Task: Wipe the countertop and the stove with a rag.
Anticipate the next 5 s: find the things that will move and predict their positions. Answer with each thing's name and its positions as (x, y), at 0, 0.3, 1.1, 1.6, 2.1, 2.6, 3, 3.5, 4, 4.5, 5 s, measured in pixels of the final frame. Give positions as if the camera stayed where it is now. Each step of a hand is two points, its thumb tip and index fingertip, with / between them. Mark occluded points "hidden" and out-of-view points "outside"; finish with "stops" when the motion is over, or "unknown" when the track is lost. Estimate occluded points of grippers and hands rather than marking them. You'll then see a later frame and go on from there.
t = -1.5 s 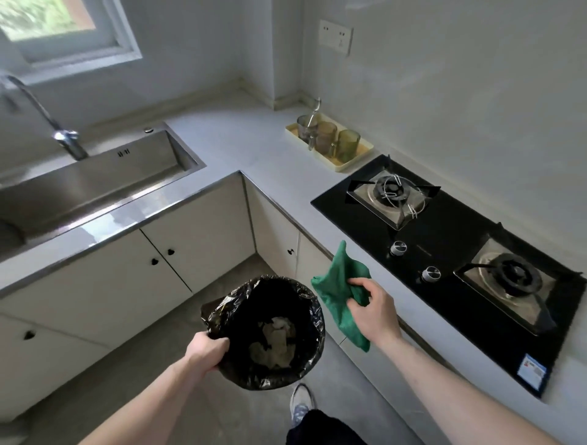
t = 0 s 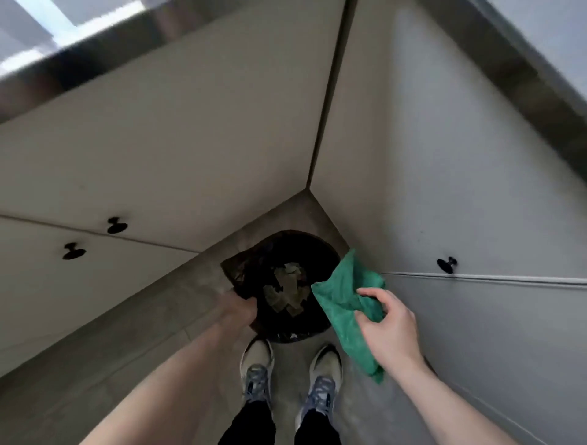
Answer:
green rag: (350, 305) (336, 307) outside hidden hidden hidden outside hidden hidden hidden outside
left hand: (249, 295)/(251, 297) (257, 296)/(258, 293) outside unknown
right hand: (355, 314)/(355, 295) (341, 313)/(341, 294) outside unknown

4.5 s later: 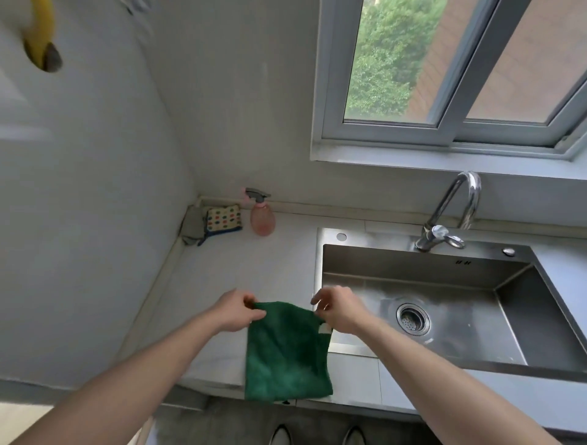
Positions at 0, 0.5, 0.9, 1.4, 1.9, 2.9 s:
green rag: (287, 351) (284, 356) (287, 345) (294, 345) (292, 350) (362, 170)
left hand: (265, 314)/(257, 315) (257, 330)/(243, 313) (272, 322)/(273, 314) (261, 358)/(274, 344) (268, 337)/(267, 323) (329, 154)/(326, 150)
right hand: (319, 313)/(313, 307) (302, 330)/(321, 308) (313, 325)/(313, 315) (336, 357)/(315, 346) (321, 347)/(326, 329) (400, 158)/(410, 159)

